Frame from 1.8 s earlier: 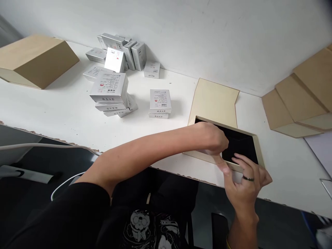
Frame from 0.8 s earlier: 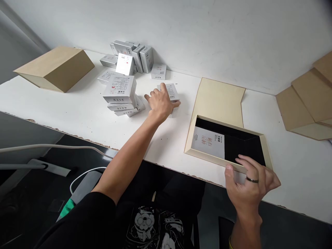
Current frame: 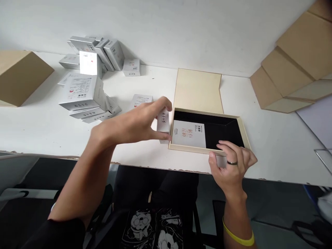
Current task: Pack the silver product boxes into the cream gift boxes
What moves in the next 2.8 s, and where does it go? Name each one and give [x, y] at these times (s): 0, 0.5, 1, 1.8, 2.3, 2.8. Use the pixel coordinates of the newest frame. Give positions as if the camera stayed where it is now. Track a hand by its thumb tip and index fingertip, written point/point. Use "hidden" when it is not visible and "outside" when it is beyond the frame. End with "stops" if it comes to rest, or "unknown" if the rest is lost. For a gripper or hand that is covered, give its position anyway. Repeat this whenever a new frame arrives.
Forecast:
cream gift box: [207, 129] [206, 128] [206, 128] [206, 128] [206, 128] [215, 127]
silver product box: [163, 123] [215, 135] [212, 135] [216, 140] [232, 141] [232, 141]
silver product box: [141, 102] [141, 102] [141, 102] [145, 97] [206, 133] hidden
left hand: [166, 137]/[170, 115] [213, 150]/[233, 112] [155, 121]/[138, 104] [155, 110]/[131, 82] [191, 147]/[196, 125] [216, 161]/[216, 123]
right hand: [212, 152]/[218, 148] [230, 159]/[261, 154] [208, 140]/[203, 135] [211, 144]/[208, 137] [312, 183]/[263, 134] [318, 190]/[265, 136]

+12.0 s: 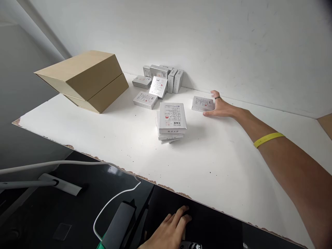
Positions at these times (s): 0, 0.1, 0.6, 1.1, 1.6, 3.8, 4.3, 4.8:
silver product box: [203, 104] [201, 104] [195, 111] stops
pair of silver product boxes: [175, 80] [175, 80] [175, 79] [173, 79] [229, 114] [203, 101] stops
silver product box: [158, 86] [158, 86] [158, 86] [158, 86] [158, 86] hidden [227, 99] [219, 99]
left hand: outside/[193, 219] outside/[192, 218] [189, 239]/[185, 207] [194, 234]/[189, 197] [188, 235]/[190, 202] [185, 229]/[191, 219] [188, 228]/[193, 219] [187, 227]/[193, 218]
right hand: [202, 115]/[210, 91] [199, 115]/[208, 92] [172, 88]/[179, 68] [166, 88]/[171, 72] [227, 123]/[239, 110] unknown

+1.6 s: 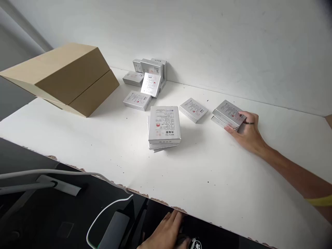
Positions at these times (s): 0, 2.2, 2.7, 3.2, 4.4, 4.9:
pair of silver product boxes: [229, 116] [199, 106] stops
silver product box: [151, 84] hidden [227, 99] [218, 98] [186, 125] [217, 112]
left hand: [185, 246]/[187, 209] [181, 241]/[188, 229] [184, 239]/[190, 228] [184, 236]/[190, 227] [191, 247]/[195, 236] [191, 248]/[196, 238]

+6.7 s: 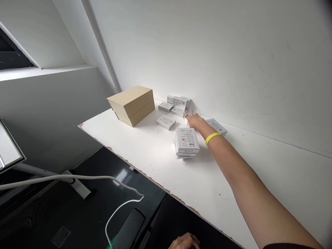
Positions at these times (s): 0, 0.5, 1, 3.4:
silver product box: [191, 119] [188, 120] [192, 106] [225, 124]
right hand: [187, 127]/[187, 120] [186, 125]/[187, 118] [193, 110]/[197, 103] outside

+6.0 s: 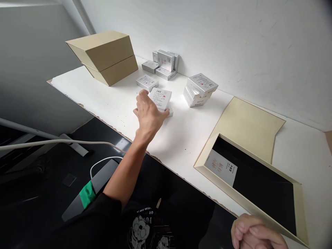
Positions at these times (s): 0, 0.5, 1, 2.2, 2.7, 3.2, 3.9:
silver product box: [160, 100] [185, 100] [236, 165] [230, 174] stops
silver product box: hidden [156, 105] [156, 105] [156, 105] [155, 101] [188, 117] [254, 149]
left hand: [165, 112]/[152, 95] [184, 75]/[187, 83] [251, 155]/[225, 150] [244, 177]/[251, 153] [167, 109]/[152, 91] unknown

